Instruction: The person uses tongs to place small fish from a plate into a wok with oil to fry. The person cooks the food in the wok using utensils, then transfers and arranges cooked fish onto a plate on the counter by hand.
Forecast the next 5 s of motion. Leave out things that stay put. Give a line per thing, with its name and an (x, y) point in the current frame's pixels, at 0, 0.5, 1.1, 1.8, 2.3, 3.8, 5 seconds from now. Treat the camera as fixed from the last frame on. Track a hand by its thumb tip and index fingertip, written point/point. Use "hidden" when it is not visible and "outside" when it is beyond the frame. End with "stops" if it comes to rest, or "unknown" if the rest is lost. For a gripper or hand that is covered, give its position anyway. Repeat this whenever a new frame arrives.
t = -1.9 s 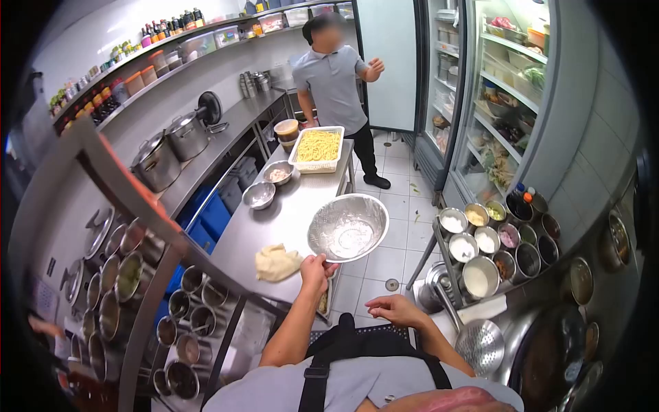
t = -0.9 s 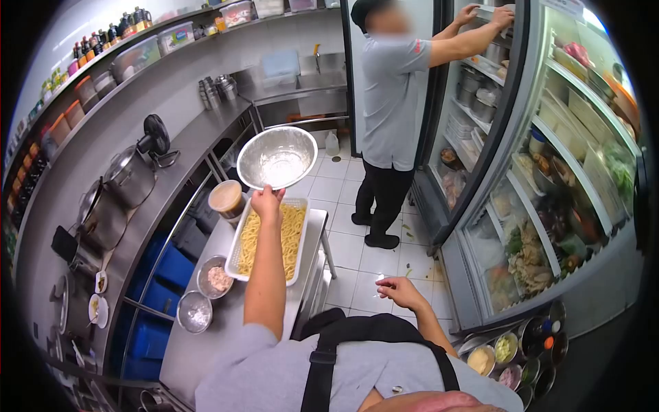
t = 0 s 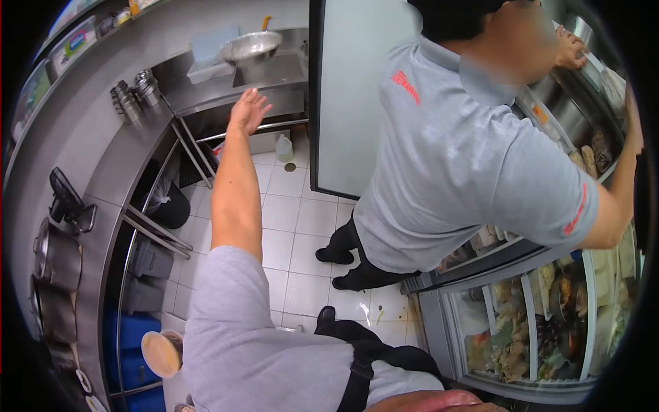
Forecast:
left hand: (257, 93)/(257, 95) (354, 241)/(359, 246) (389, 385)/(382, 384) unknown
right hand: (406, 347)/(404, 350) (406, 383)/(402, 385) outside outside outside unknown

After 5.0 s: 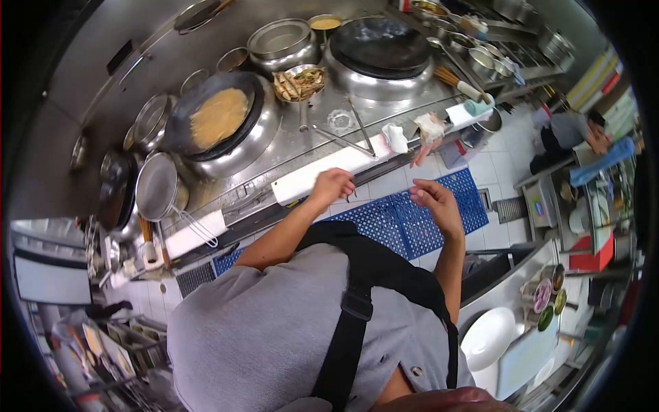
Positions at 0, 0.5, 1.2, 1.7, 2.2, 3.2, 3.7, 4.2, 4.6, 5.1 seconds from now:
perforated steel skimmer: (300, 87) (301, 84) (307, 78) (322, 108) (459, 336) (476, 373) (451, 369) (310, 190) (280, 62) (285, 53)
batch of small fried fish: (299, 84) (300, 82) (311, 71) (346, 100) (490, 334) (496, 345) (487, 361) (471, 382) stops
white plate: (489, 338) (489, 338) (489, 338) (489, 338) (489, 338) (491, 344) (485, 359) (472, 379) stops
left hand: (346, 176)/(352, 177) (310, 111)/(313, 116) (342, 97)/(343, 100) (429, 122)/(417, 125) (510, 289)/(501, 294) (509, 323)/(509, 330) (501, 339)/(502, 345) (479, 324)/(474, 331) (446, 250)/(440, 249) (439, 258)/(437, 259)
right hand: (419, 192)/(415, 183) (407, 160)/(400, 158) (435, 113)/(426, 116) (423, 130)/(419, 129) (511, 258)/(507, 261) (503, 299)/(495, 318) (506, 295)/(502, 299) (442, 183)/(432, 190) (360, 73)/(347, 60) (345, 72)/(337, 64)

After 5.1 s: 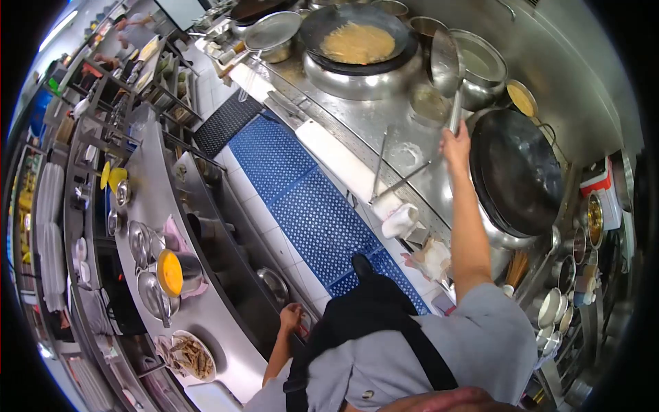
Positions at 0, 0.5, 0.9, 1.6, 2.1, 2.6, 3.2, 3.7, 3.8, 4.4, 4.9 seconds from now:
perforated steel skimmer: (446, 64) (433, 100) stops
pink cloth: (414, 263) (414, 263) (414, 263) (414, 263) (414, 263) (414, 263) (414, 263) (414, 263) (414, 264) (413, 270) (396, 263)
left hand: (298, 306)/(299, 304) (284, 295)/(284, 291) (267, 249)/(260, 242) (313, 104)/(313, 101) (320, 58)/(320, 59) (325, 58)/(323, 60) (320, 62)/(322, 60) (312, 92)/(313, 97) (317, 149)/(313, 156) (359, 252)/(364, 252) (384, 258)/(380, 262)
right hand: (444, 131)/(454, 118) (415, 136)/(413, 136) (384, 149)/(390, 136) (327, 205)/(330, 195) (360, 262)/(361, 262) (336, 280)/(334, 283) (319, 295)/(316, 297) (352, 312)/(353, 312) (370, 300)/(373, 301) (395, 272)/(397, 276) (421, 308)/(424, 304)

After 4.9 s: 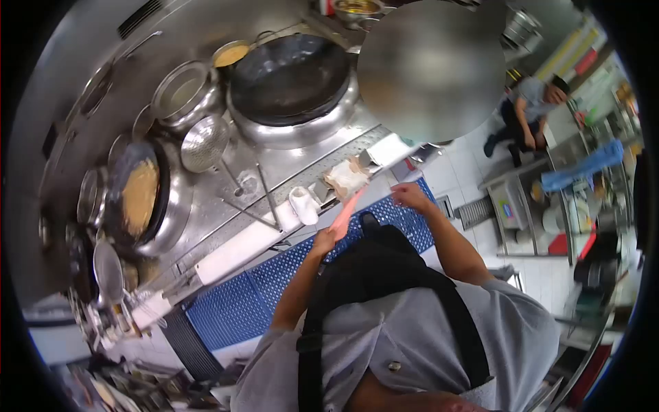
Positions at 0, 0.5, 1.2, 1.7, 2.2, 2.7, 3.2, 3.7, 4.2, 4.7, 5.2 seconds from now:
metal tongs: (261, 205) (261, 205) (250, 209) (223, 238) stops
pink cloth: (345, 215) (351, 210) (352, 200) (352, 200) (352, 200) (352, 200) (352, 200) hidden hidden hidden hidden
long steel ladle: (382, 70) (380, 71) (352, 39) (268, 72) (277, 61) (376, 64) (374, 60) (374, 60) (374, 60) hidden hidden
mesh strainer with wooden handle: (96, 90) (96, 90) (96, 90) (96, 90) (96, 90) (96, 90) (96, 90) (96, 90) (91, 95) (113, 175) (122, 193)
left hand: (338, 227)/(341, 231) (333, 236)/(327, 240) (269, 233)/(263, 240) (236, 269)/(229, 277) (248, 278)/(244, 279) (342, 319)/(345, 320) (285, 295)/(287, 295) (317, 337)/(316, 339) (318, 340)/(316, 342) (297, 357)/(297, 355) (322, 345)/(324, 344)
right hand: (392, 197)/(388, 194) (417, 108)/(419, 101) (388, 76)/(385, 72) (324, 104)/(320, 103) (334, 103)/(328, 93) (420, 105)/(414, 87) (362, 93)/(357, 85) (114, 97)/(118, 105) (100, 112)/(99, 115) (138, 168)/(127, 161) (149, 178)/(136, 174)

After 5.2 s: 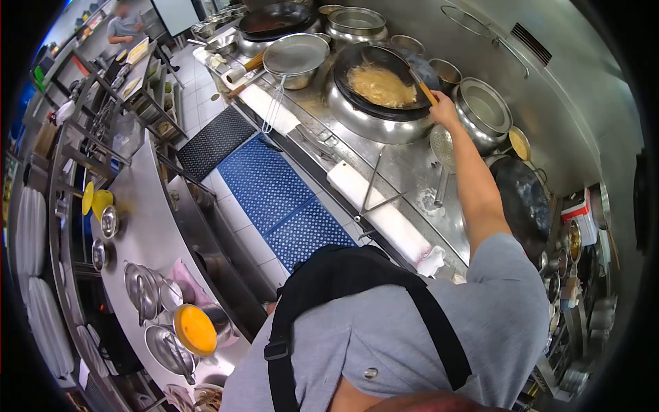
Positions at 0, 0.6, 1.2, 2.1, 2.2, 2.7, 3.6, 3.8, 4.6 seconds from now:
mesh strainer with wooden handle: (389, 65) (390, 88) (388, 87) (384, 78) (384, 69) (391, 59) (405, 55) (396, 52) (405, 60)
left hand: (277, 297)/(278, 299) (279, 273)/(281, 274) (281, 278)/(282, 280) (284, 282)/(284, 283) (282, 282)/(283, 281) (284, 299)/(283, 300) (281, 289)/(280, 292) (281, 293)/(279, 295) (281, 284)/(280, 288)
right hand: (434, 108)/(432, 92) (475, 135)/(466, 111) (471, 117)/(460, 100) (440, 121)/(437, 104) (442, 115)/(439, 97) (427, 100)/(425, 81) (426, 116)/(433, 100) (426, 117)/(433, 101) (428, 127)/(436, 110)

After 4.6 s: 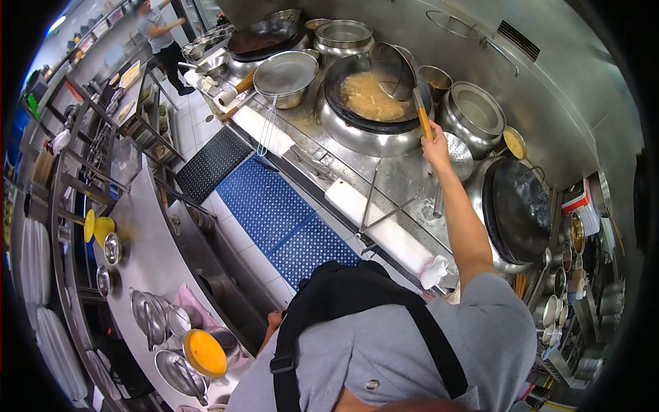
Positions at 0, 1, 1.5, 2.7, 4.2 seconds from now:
mesh strainer with wooden handle: (393, 72) (372, 77) (402, 71) (405, 83) (377, 79)
left hand: (287, 304)/(286, 307) (281, 307)/(283, 309) (282, 307)/(284, 309) (288, 304)/(286, 307) (288, 284)/(289, 288)
right hand: (422, 139)/(428, 121) (418, 125)/(408, 105) (420, 136)/(425, 115) (449, 164)/(454, 145) (433, 124)/(432, 108)

